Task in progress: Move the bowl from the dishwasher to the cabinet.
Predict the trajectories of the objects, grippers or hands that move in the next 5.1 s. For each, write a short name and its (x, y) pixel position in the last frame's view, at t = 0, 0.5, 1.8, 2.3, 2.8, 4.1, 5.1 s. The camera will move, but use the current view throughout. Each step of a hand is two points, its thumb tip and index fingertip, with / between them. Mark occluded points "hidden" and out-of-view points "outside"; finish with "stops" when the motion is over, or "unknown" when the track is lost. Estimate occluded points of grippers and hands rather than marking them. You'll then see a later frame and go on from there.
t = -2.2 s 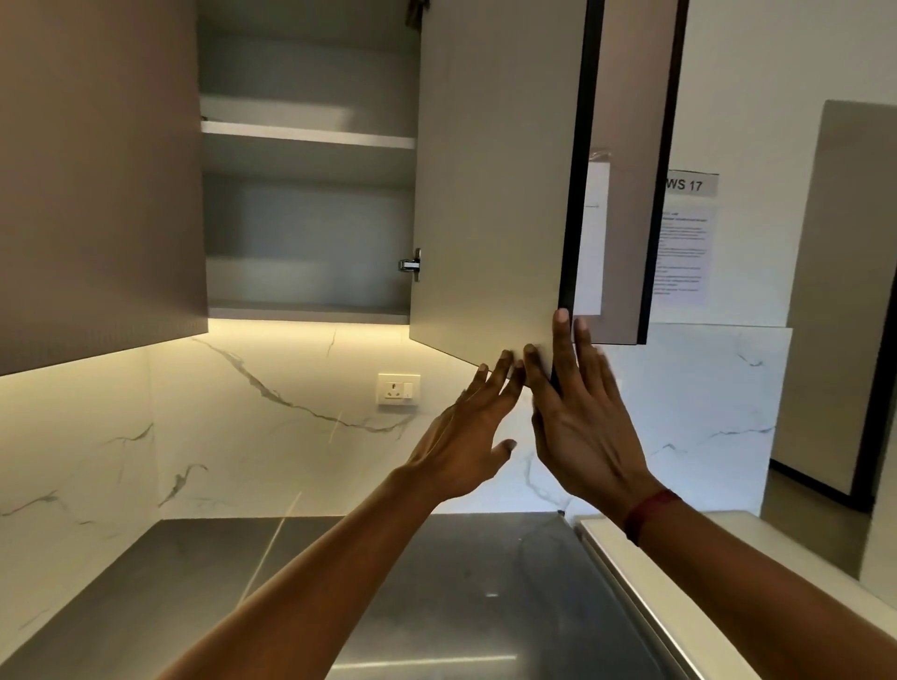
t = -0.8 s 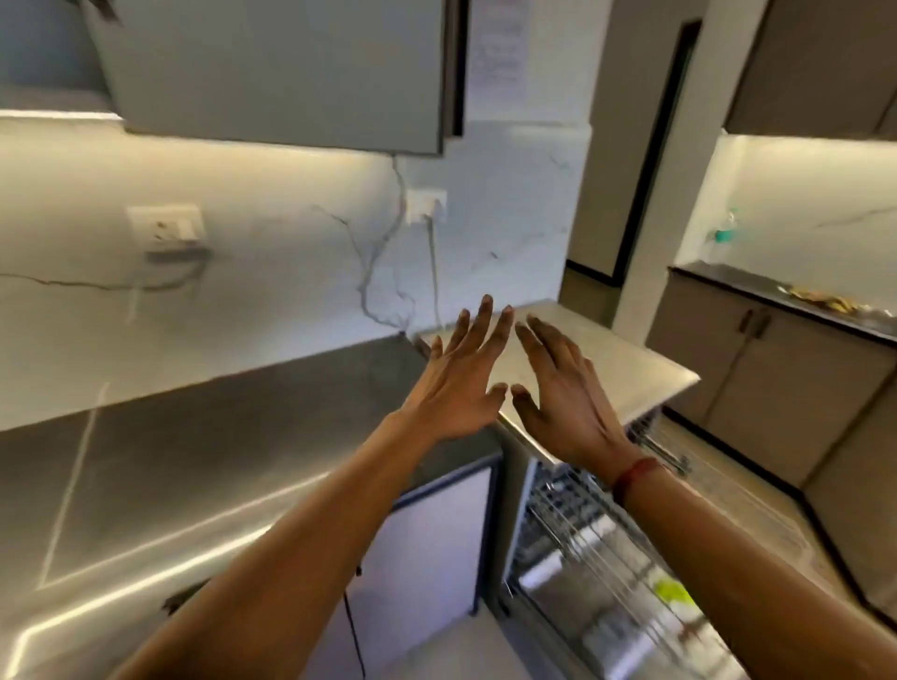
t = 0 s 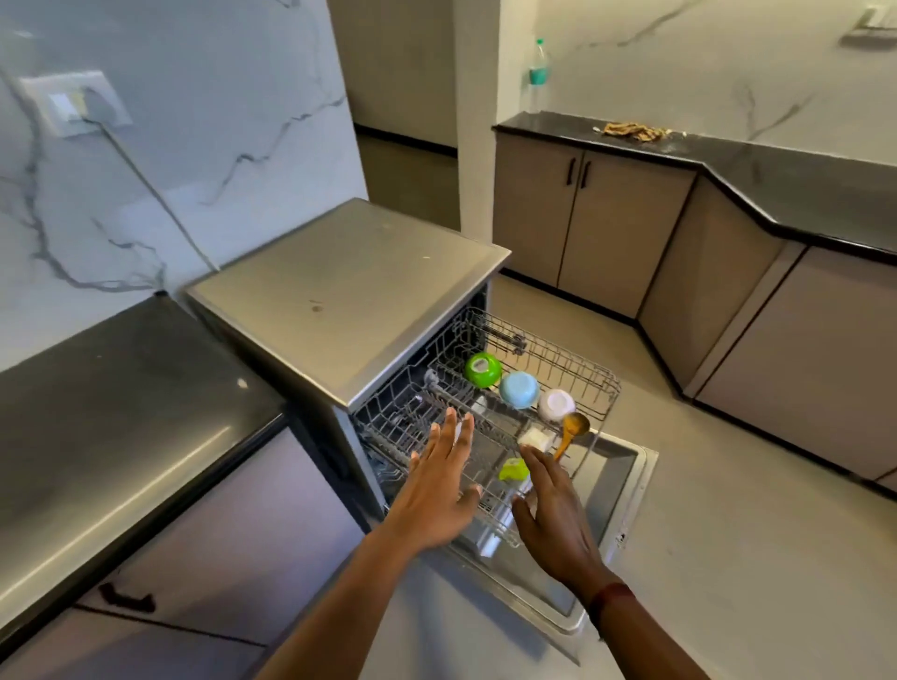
small lime-green square bowl: (513, 471) (513, 471) (523, 461) (524, 465) (520, 460) (322, 465) hidden
small white square bowl: (535, 439) (535, 439) (531, 425) (528, 428) (530, 429) (404, 422) hidden
left hand: (482, 484)/(470, 410) (524, 464)/(507, 408) (531, 451)/(509, 447) (535, 460)/(514, 464) (532, 460)/(506, 450) (340, 483)/(311, 459) unknown
right hand: (520, 496)/(525, 443) (546, 479)/(550, 441) (531, 428)/(540, 427) (520, 427)/(543, 428) (518, 432)/(543, 429) (414, 448)/(406, 402) unknown

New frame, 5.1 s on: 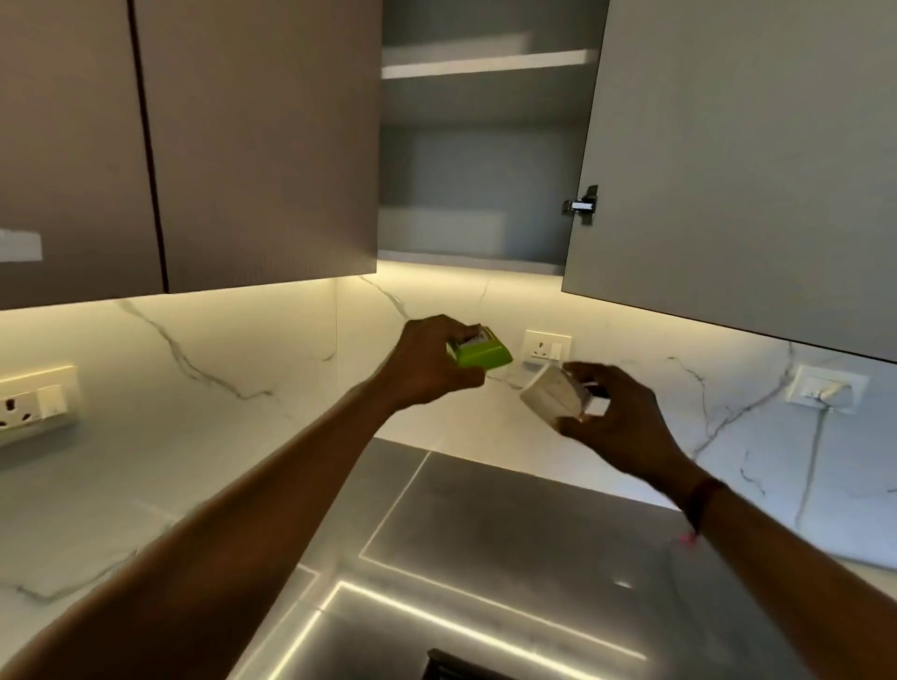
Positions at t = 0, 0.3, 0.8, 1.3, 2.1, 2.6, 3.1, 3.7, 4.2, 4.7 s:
small lime-green square bowl: (481, 351) (470, 293) (476, 242) (485, 249) (504, 253) (505, 251) (505, 251) hidden hidden hidden
small white square bowl: (554, 395) (537, 300) (512, 240) (508, 250) (521, 250) (532, 251) (544, 252) hidden hidden hidden
left hand: (483, 379)/(472, 330) (469, 309)/(465, 273) (465, 251)/(473, 227) (477, 253)/(486, 239) (497, 255)/(506, 232) (494, 256)/(500, 238) (568, 362)/(574, 332) outside outside outside
right hand: (553, 426)/(569, 370) (541, 323)/(548, 273) (518, 256)/(512, 225) (522, 253)/(516, 246) (538, 258)/(537, 238) (516, 270)/(514, 241) (598, 384)/(584, 339) outside outside unknown

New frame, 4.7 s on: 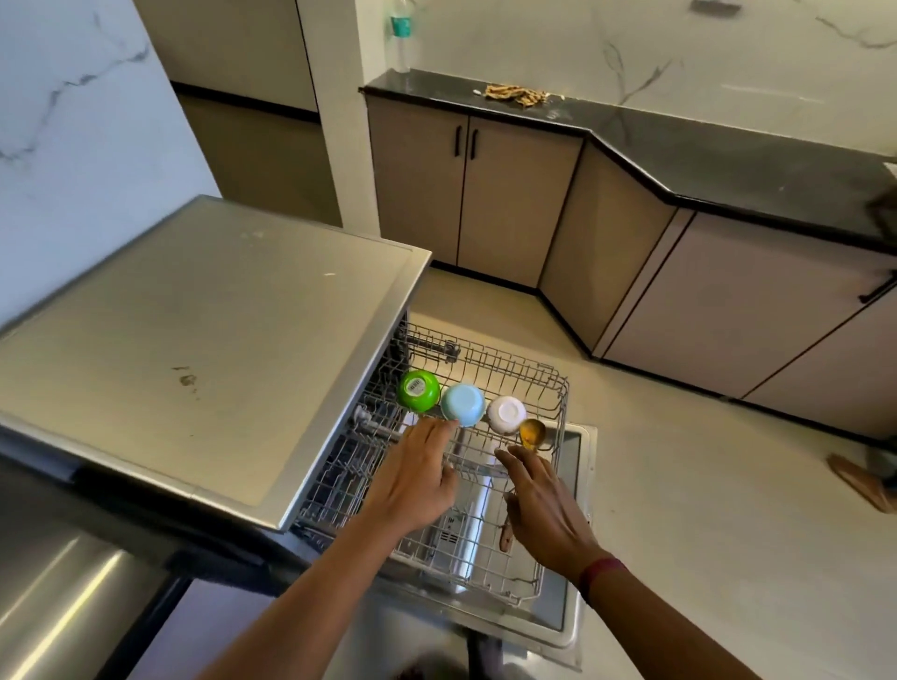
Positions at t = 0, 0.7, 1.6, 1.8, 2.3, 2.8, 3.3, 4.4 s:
light blue bowl: (462, 404) (462, 404) (469, 396) (468, 395) (459, 383) (434, 418) (402, 487) hidden
white floral bowl: (506, 414) (506, 414) (502, 409) (502, 409) (505, 400) (493, 424) (484, 478) hidden
left hand: (455, 457)/(458, 411) (478, 413)/(469, 386) (479, 415)/(465, 379) (478, 412)/(465, 378) (476, 399)/(454, 364) (458, 436)/(422, 396) (432, 504)/(386, 453) unknown
right hand: (515, 495)/(501, 443) (516, 434)/(516, 411) (502, 427)/(502, 389) (502, 428)/(502, 390) (500, 421)/(508, 380) (483, 449)/(504, 406) (469, 517)/(501, 445) unknown

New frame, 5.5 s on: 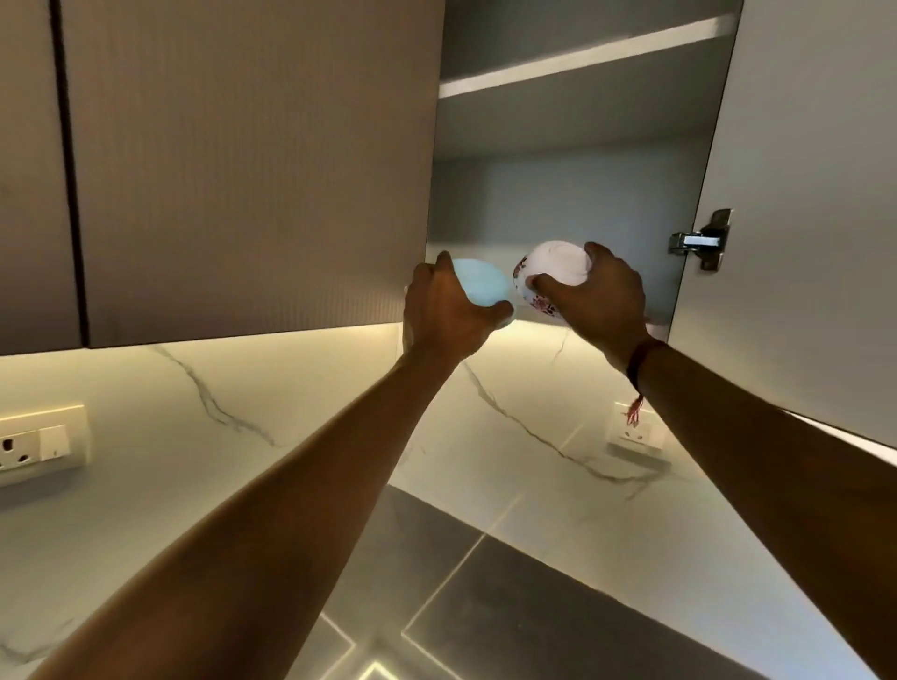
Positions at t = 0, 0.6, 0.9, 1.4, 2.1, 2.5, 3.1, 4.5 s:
light blue bowl: (481, 285) (492, 273) (499, 281) (512, 285) (513, 285) (514, 286) (517, 286) (512, 293)
white floral bowl: (552, 276) (538, 262) (543, 281) (548, 283) (552, 289) (551, 290) (557, 290) (551, 297)
left hand: (521, 307)/(455, 260) (511, 275)/(472, 255) (517, 279)/(482, 267) (530, 285)/(493, 278) (530, 287)/(499, 281) (522, 289)/(502, 280) (525, 280)/(499, 270) (654, 509)/(650, 436)
right hand: (531, 275)/(574, 257) (522, 258)/(551, 256) (525, 281)/(548, 281) (533, 282)/(550, 285) (536, 287)/(560, 287) (537, 283)/(557, 287) (554, 265)/(559, 263) (658, 498)/(677, 448)

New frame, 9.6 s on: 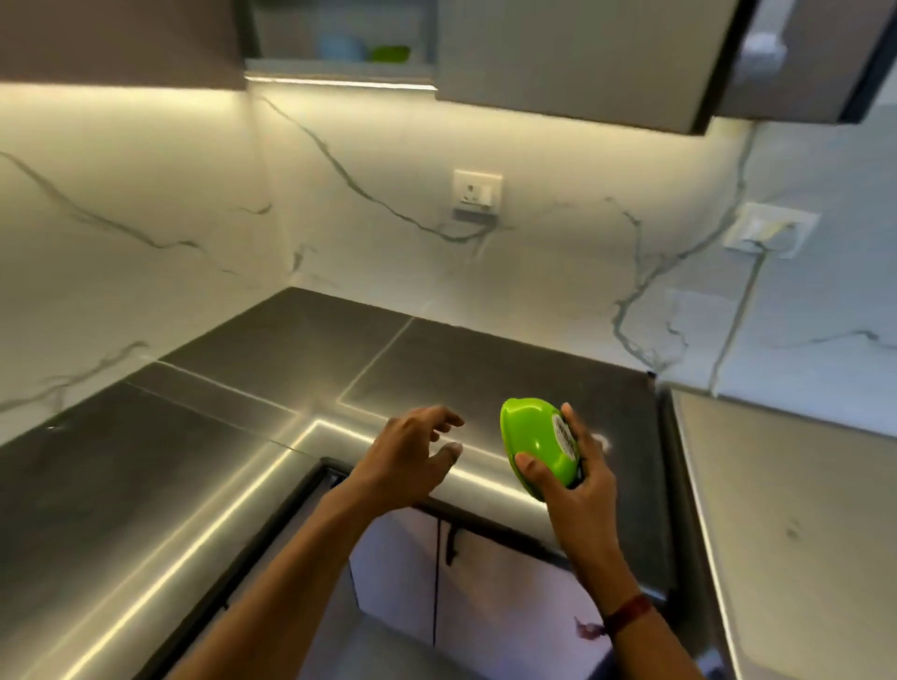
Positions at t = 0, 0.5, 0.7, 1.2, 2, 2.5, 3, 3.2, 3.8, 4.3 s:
round bright green bowl: (540, 444) (371, 239) (338, 148) (291, 16) (305, 43) (303, 42) (305, 42) (304, 41) (291, 28) (291, 28)
left hand: (459, 441)/(462, 416) (320, 238)/(321, 220) (285, 146)/(286, 133) (283, 75)/(278, 56) (283, 63)/(277, 43) (293, 73)/(279, 38) (296, 77)/(275, 32) (295, 76)/(272, 27) (303, 66)/(279, 18) (345, 95)/(325, 37)
right hand: (521, 462)/(563, 402) (346, 247)/(394, 198) (319, 156)/(362, 105) (276, 17)/outside (286, 36)/(314, 20) (288, 44)/(318, 44) (294, 50)/(316, 16) (294, 49)/(313, 8) (300, 54)/(315, 3) (331, 77)/(351, 22)

